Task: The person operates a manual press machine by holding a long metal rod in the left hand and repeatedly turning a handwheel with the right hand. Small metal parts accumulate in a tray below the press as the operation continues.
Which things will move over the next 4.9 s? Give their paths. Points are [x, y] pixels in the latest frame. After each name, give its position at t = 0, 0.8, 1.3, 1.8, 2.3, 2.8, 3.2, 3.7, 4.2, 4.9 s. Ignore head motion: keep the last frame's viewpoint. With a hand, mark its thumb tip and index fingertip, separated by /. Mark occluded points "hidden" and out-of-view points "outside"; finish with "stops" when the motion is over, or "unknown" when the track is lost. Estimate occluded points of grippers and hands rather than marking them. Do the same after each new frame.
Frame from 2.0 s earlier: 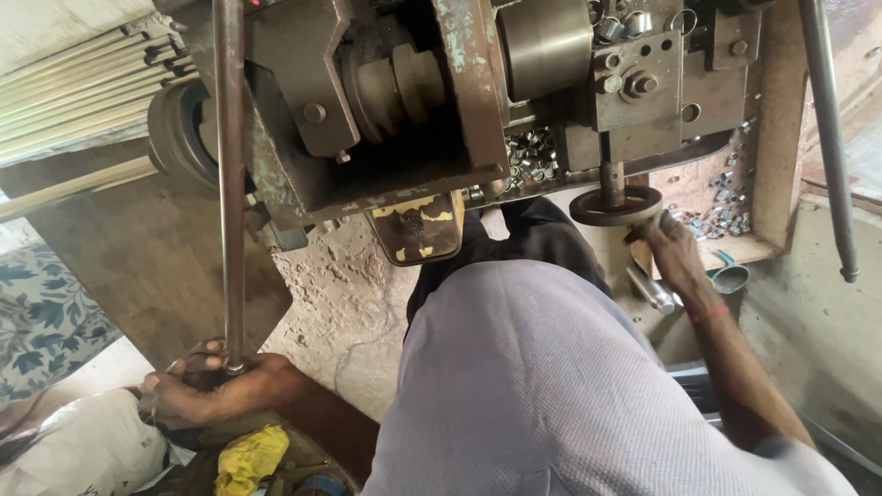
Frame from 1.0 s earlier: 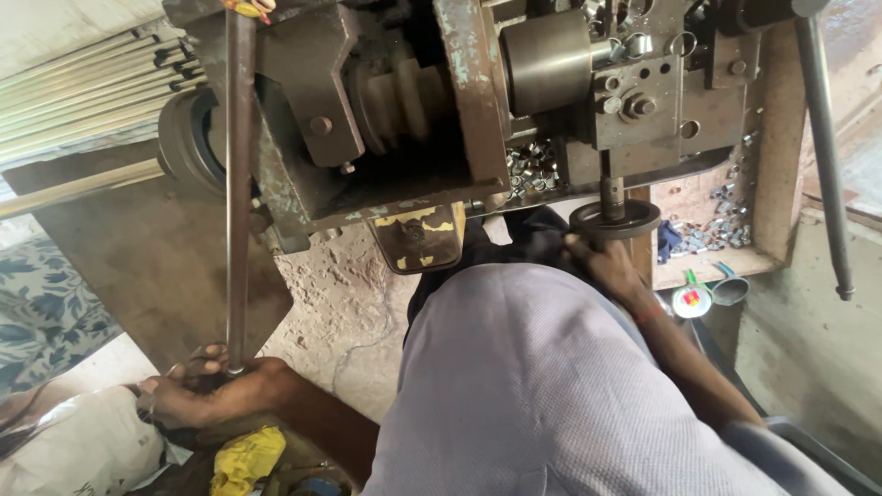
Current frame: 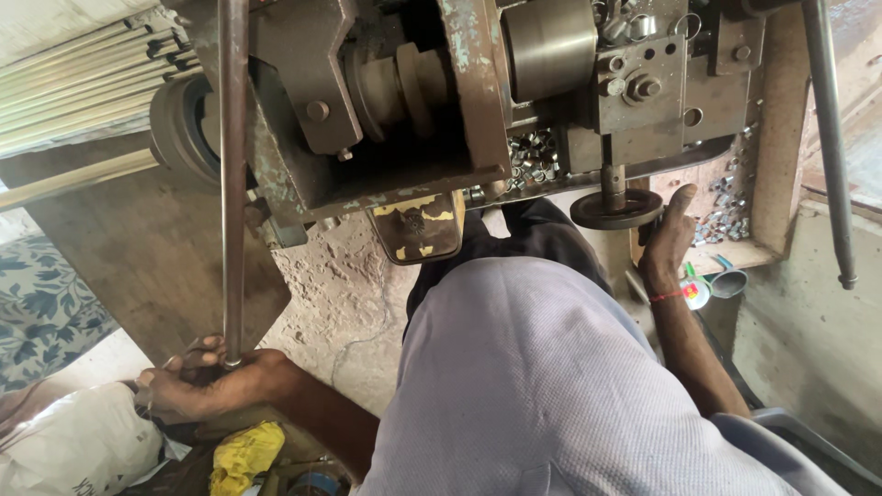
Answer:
left hand: [188, 363]/[162, 366] [228, 344]/[184, 385] [159, 378]/[172, 363] [166, 398]/[165, 362] [154, 386]/[156, 364] [213, 345]/[167, 370] [203, 342]/[157, 370] [202, 353]/[160, 376] [221, 349]/[175, 380] [203, 350]/[156, 372]
right hand: [694, 191]/[643, 221] [590, 218]/[580, 208] [628, 230]/[616, 222] [671, 194]/[629, 198] [692, 187]/[637, 208] [568, 219]/[559, 202] [586, 237]/[586, 238] [582, 226]/[580, 222] [638, 210]/[614, 220] [690, 190]/[639, 220]

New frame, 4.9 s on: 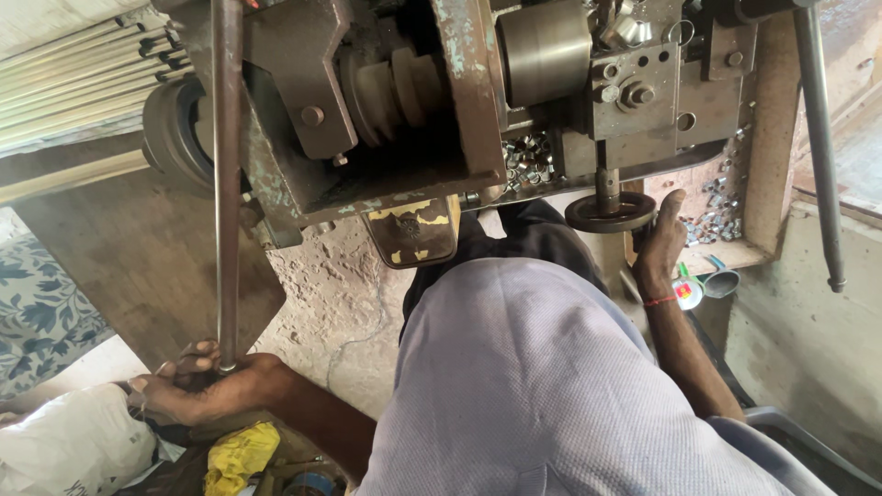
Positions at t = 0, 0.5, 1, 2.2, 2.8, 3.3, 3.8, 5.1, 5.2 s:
left hand: [192, 352]/[144, 376] [184, 370]/[144, 371] [204, 370]/[165, 383] [165, 389]/[133, 370] [197, 344]/[151, 377] [221, 357]/[177, 390] [173, 375]/[135, 369] [149, 381]/[155, 365] [155, 382]/[143, 363]
right hand: [685, 194]/[635, 224] [613, 212]/[607, 218] [609, 217]/[594, 208] [678, 193]/[629, 211] [592, 217]/[585, 210] [606, 221]/[590, 209] [631, 219]/[625, 202] [582, 222]/[576, 221] [594, 214]/[586, 214]

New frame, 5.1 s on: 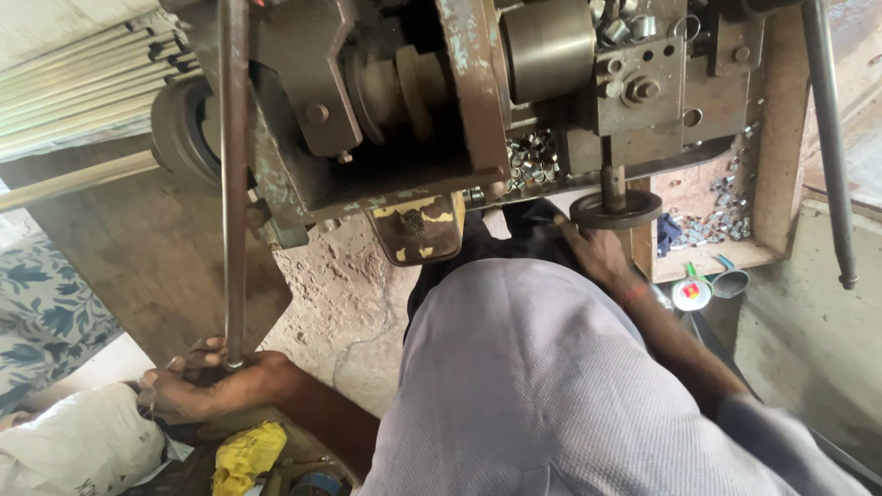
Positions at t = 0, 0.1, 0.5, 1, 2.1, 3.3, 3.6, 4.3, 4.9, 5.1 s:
long steel lever rod: [234, 176] [233, 177] [234, 174] [246, 190] [243, 198] [236, 176] [244, 183] [239, 198] [238, 185] [237, 182]
left hand: [158, 381]/[164, 365] [165, 380]/[152, 362] [220, 352]/[178, 383] [227, 360]/[189, 384] [172, 401]/[157, 371] [218, 351]/[175, 385] [220, 365]/[178, 390] [164, 401]/[157, 367] [163, 394]/[151, 369] [182, 386]/[160, 372]
right hand: [586, 220]/[580, 219] [598, 212]/[591, 212] [580, 218]/[579, 215] [561, 223]/[563, 222] [684, 194]/[641, 230] [584, 228]/[578, 223] [589, 221]/[581, 211] [656, 199]/[620, 209] [693, 192]/[647, 228] [645, 208]/[617, 235]

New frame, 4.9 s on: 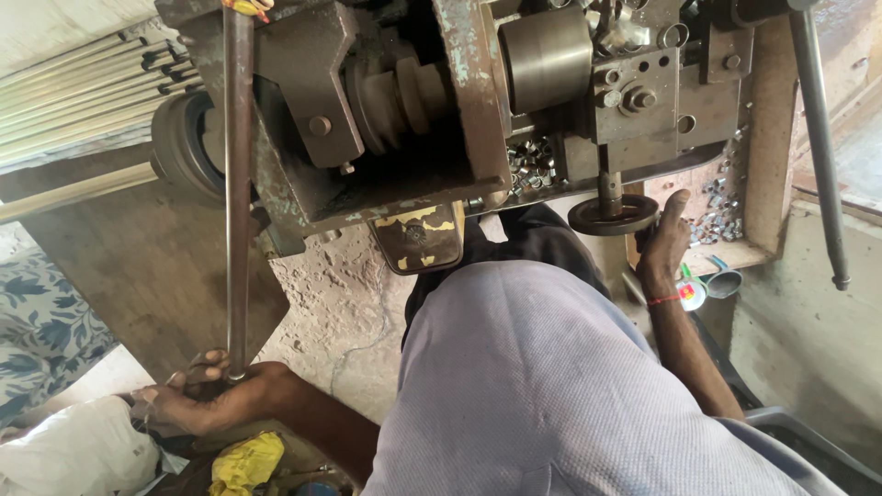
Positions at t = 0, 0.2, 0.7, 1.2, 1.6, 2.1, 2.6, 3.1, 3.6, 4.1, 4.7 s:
long steel lever rod: [238, 193] [238, 190] [232, 190] [230, 193] [236, 204] [231, 205] [235, 201] [228, 195] [238, 201] [233, 203] [224, 208]
left hand: [167, 404]/[155, 379] [186, 395]/[164, 381] [209, 361]/[162, 392] [224, 371]/[165, 399] [188, 381]/[145, 392] [152, 414]/[167, 386] [202, 371]/[157, 390] [219, 361]/[150, 394] [214, 373]/[168, 404] [148, 407]/[167, 383] [150, 406]/[169, 384]
right hand: [690, 193]/[645, 229] [643, 210]/[616, 236] [605, 248]/[589, 254] [578, 234]/[576, 230] [578, 233]/[583, 230] [676, 200]/[632, 231] [667, 206]/[632, 237] [627, 246]/[606, 253] [572, 223]/[568, 214] [588, 236]/[585, 224] [669, 202]/[625, 226]

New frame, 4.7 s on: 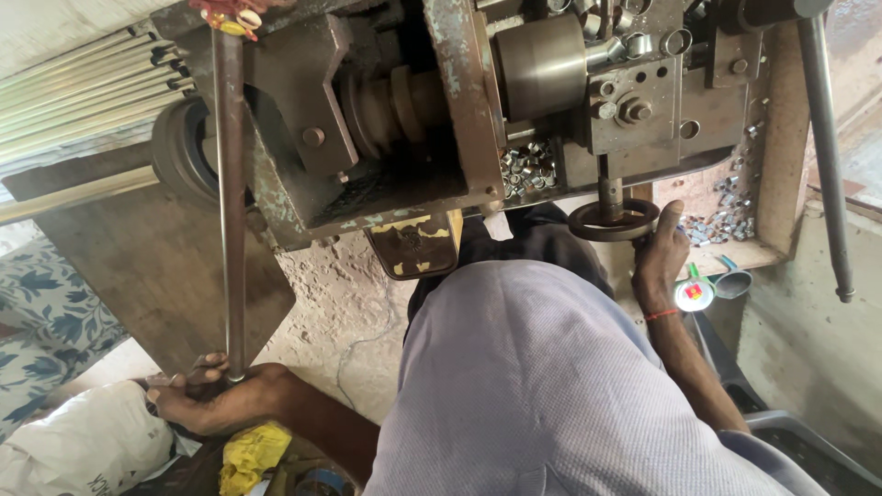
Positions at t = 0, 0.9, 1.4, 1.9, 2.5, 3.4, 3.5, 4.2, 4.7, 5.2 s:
long steel lever rod: [232, 205] [235, 192] [240, 187] [226, 194] [232, 199] [228, 192] [228, 193] [243, 205] [262, 204] [263, 207]
left hand: [158, 400]/[177, 378] [200, 373]/[156, 385] [230, 361]/[189, 396] [173, 407]/[169, 378] [155, 399]/[168, 378] [202, 355]/[151, 387] [219, 353]/[159, 392] [223, 369]/[178, 397] [218, 399]/[235, 376] [216, 395]/[233, 373]
right hand: [681, 206]/[634, 228] [645, 229]/[633, 228] [611, 219]/[603, 213] [615, 217]/[612, 210] [683, 207]/[633, 220] [637, 220]/[628, 223] [629, 241]/[613, 243] [563, 238]/[568, 231] [620, 221]/[627, 207] [600, 219]/[605, 208]

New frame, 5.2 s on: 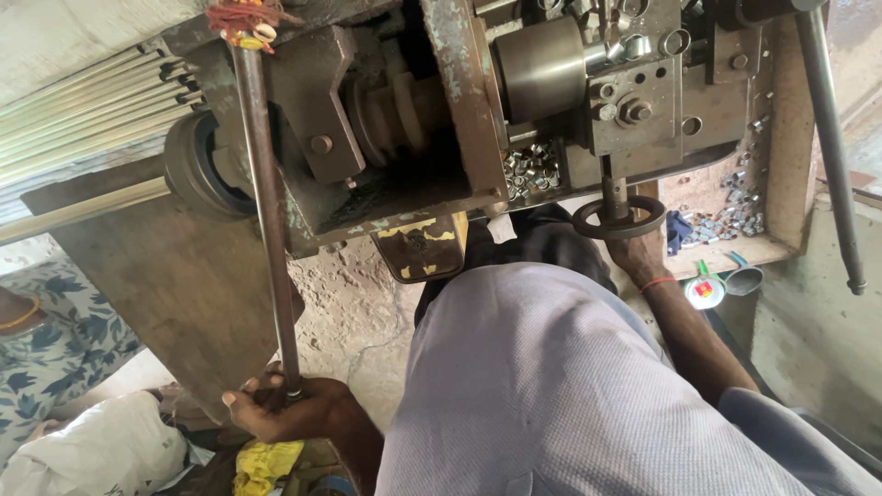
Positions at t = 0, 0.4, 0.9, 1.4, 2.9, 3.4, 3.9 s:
long steel lever rod: [270, 219] [247, 219] [242, 222] [245, 225] [234, 221] [237, 218] [257, 220]
left hand: [228, 405]/[243, 383] [184, 424]/[191, 388] [173, 421]/[182, 388] [179, 420]/[185, 389] [199, 388]/[175, 393] [229, 382]/[182, 415] [253, 383]/[210, 407]
right hand: [603, 221]/[608, 210] [568, 234]/[568, 229] [604, 226]/[608, 208] [680, 210]/[640, 206] [570, 231]/[573, 227] [602, 232]/[594, 229] [583, 235]/[570, 221]

